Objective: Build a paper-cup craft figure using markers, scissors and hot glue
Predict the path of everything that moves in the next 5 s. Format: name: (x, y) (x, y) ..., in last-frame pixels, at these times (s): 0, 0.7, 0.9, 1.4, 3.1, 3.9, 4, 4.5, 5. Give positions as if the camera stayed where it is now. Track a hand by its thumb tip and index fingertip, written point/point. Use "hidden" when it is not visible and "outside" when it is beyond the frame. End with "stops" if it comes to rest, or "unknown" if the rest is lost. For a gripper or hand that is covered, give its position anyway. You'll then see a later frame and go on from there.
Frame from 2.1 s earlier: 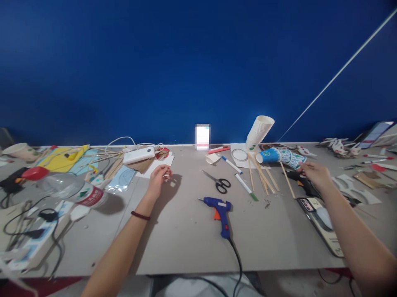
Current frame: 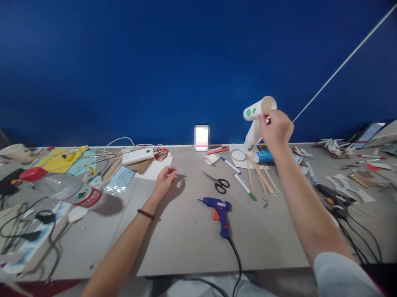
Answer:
white paper cup with green logo: (259, 109) (202, 160) (192, 160) (189, 162) (192, 166) (192, 166) (192, 166) (192, 166) hidden
white marker with blue ends: (231, 165) (231, 165) (231, 165) (230, 165) hidden (263, 161) (263, 160) (262, 169) (228, 157)
blue marker cap: (223, 158) (223, 158) (223, 158) (223, 158) hidden (162, 200) (162, 199) (197, 177) hidden
blue paper-cup figure with stick: (273, 157) (273, 157) (273, 157) (273, 157) (273, 157) (282, 158) (281, 156) (247, 147) (203, 149)
left hand: (177, 172)/(176, 170) (202, 167)/(201, 153) (193, 166)/(190, 155) (190, 167)/(187, 157) (178, 216)/(169, 220) (166, 197)/(165, 202) (167, 197)/(166, 202) (203, 179)/(209, 168) (208, 158)/(198, 132)
right hand: (261, 118)/(261, 118) (210, 164)/(211, 166) (227, 160)/(226, 159) (233, 167)/(235, 168) unknown

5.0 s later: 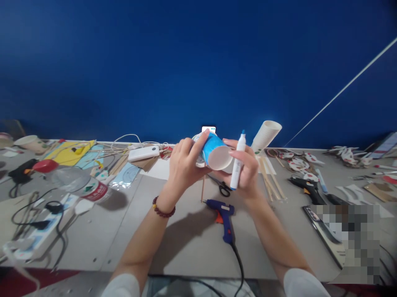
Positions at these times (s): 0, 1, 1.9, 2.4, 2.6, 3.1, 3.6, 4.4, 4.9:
white marker with blue ends: (238, 161) (237, 162) (229, 162) (226, 162) (225, 163) (226, 164) (228, 163) stops
blue paper-cup figure with stick: (212, 151) (193, 163) (193, 168) stops
left hand: (215, 160)/(207, 133) (198, 167)/(194, 153) (198, 174)/(193, 164) stops
right hand: (212, 170)/(228, 154) (226, 158)/(227, 159) (216, 159)/(219, 160) (214, 161)/(215, 162) (214, 162)/(214, 162) (214, 163)/(216, 165) (215, 162)/(217, 163) stops

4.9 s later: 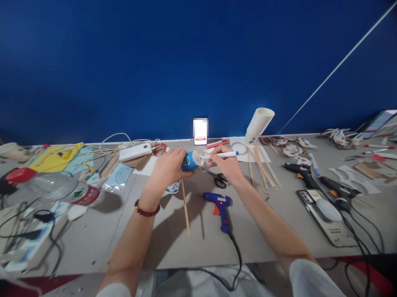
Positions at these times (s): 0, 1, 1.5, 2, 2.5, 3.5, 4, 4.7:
white marker with blue ends: (222, 155) (219, 155) (217, 157) (204, 168) (217, 165) (323, 183) (295, 178) (294, 175)
blue paper-cup figure with stick: (185, 165) (186, 167) (180, 159) (159, 137) (173, 135) (291, 143) (273, 149) (270, 151)
left hand: (192, 171)/(185, 160) (193, 172)/(186, 160) (188, 160)/(176, 148) (168, 140)/(146, 129) (182, 146)/(157, 124) (183, 149)/(170, 130) (175, 148)/(163, 129) (180, 150)/(179, 143)
right hand: (209, 155)/(212, 156) (203, 160)/(206, 145) (201, 161)/(207, 148) (192, 171)/(197, 162) (206, 164)/(211, 158) (308, 180)/(310, 178) (290, 178)/(289, 173) (286, 171)/(283, 165)

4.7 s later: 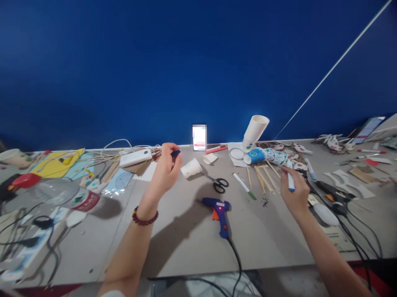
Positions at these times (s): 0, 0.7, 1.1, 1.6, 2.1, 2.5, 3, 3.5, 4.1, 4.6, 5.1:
white paper cup with green logo: (191, 168) (191, 168) (191, 168) (191, 168) (191, 168) (191, 168) (191, 168) (188, 163) stops
white paper cup with green logo: hidden hidden hidden hidden hidden (258, 122) (257, 126) (270, 110) (221, 143) (208, 154) (206, 158)
white marker with blue ends: (290, 179) (227, 160) (223, 163) (222, 162) (199, 152) (175, 157) stops
blue marker cap: (176, 153) (188, 157) (194, 164) (196, 164) (185, 154) (166, 161) (173, 162) hidden hidden (170, 165) (170, 165)
left hand: (180, 155)/(179, 149) (192, 161)/(191, 155) (199, 165)/(198, 161) (200, 163)/(194, 163) (187, 154)/(186, 153) (171, 157)/(171, 158) (181, 161)/(179, 157) (193, 167)/(189, 154) (193, 165)/(190, 154) (194, 164)/(194, 151) (195, 165)/(194, 153)
right hand: (283, 175)/(280, 170) (222, 157)/(221, 155) (216, 161)/(219, 161) (211, 162)/(214, 163) (208, 159)/(207, 156) (250, 130)/(248, 124) (259, 125)/(258, 125) (267, 114)/(267, 114) (229, 142)/(228, 146) (215, 154)/(217, 159) (207, 167)/(204, 163)

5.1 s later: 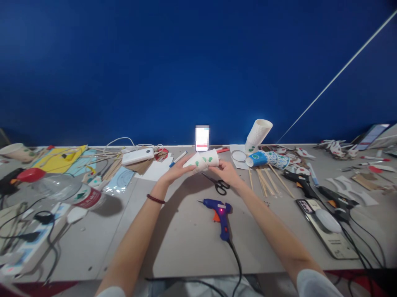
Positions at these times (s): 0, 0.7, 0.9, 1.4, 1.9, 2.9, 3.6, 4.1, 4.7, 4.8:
white paper cup with green logo: (194, 164) (192, 177) (190, 179) (190, 179) (184, 173) (182, 171) (179, 172) stops
white paper cup with green logo: (208, 159) (204, 166) (203, 167) (201, 165) (193, 157) (191, 154) stops
blue hot glue gun: (221, 213) (221, 213) (221, 213) (221, 213) (221, 213) (222, 212) (238, 198) (234, 185) (227, 179) (226, 179)
left hand: (197, 166)/(196, 153) (194, 159)/(198, 159) (202, 165)/(202, 161) (204, 167)/(204, 160) (194, 160)/(193, 152) (190, 159)/(191, 150) (187, 157)/(188, 149) (187, 157)/(189, 149) stops
right hand: (209, 168)/(206, 164) (206, 174)/(203, 173) (205, 177)/(202, 177) (205, 176)/(202, 174) (216, 215)/(230, 223) (221, 219)/(221, 233) (226, 209)/(229, 206) (225, 197)/(222, 191) (220, 183)/(216, 188) (218, 184)/(216, 189)

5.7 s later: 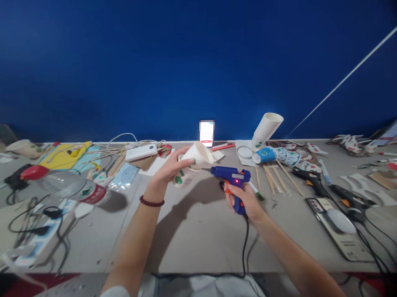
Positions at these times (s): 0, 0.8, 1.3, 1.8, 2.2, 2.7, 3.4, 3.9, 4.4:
white paper cup with green logo: (184, 176) (184, 177) (183, 176) (183, 177) (186, 176) (195, 177) (179, 166) (167, 158) (167, 157)
white paper cup with green logo: (198, 156) (198, 157) (199, 158) (198, 157) (200, 155) (204, 154) (188, 148) (174, 142) (175, 140)
blue hot glue gun: (234, 180) (235, 181) (235, 181) (235, 181) (235, 182) (232, 190) (236, 181) (237, 196) hidden
left hand: (193, 160)/(198, 147) (193, 162)/(198, 149) (193, 162)/(198, 148) (194, 163)/(200, 149) (194, 160)/(200, 148) (197, 154)/(206, 150) (187, 149)/(186, 142) (178, 148)/(168, 134) (180, 146)/(170, 134)
right hand: (227, 184)/(225, 190) (227, 186)/(231, 197) (227, 185)/(230, 196) (227, 186)/(230, 196) (227, 186)/(224, 190) (219, 197)/(222, 193) (228, 184)/(224, 187) (230, 202)/(228, 209) unknown

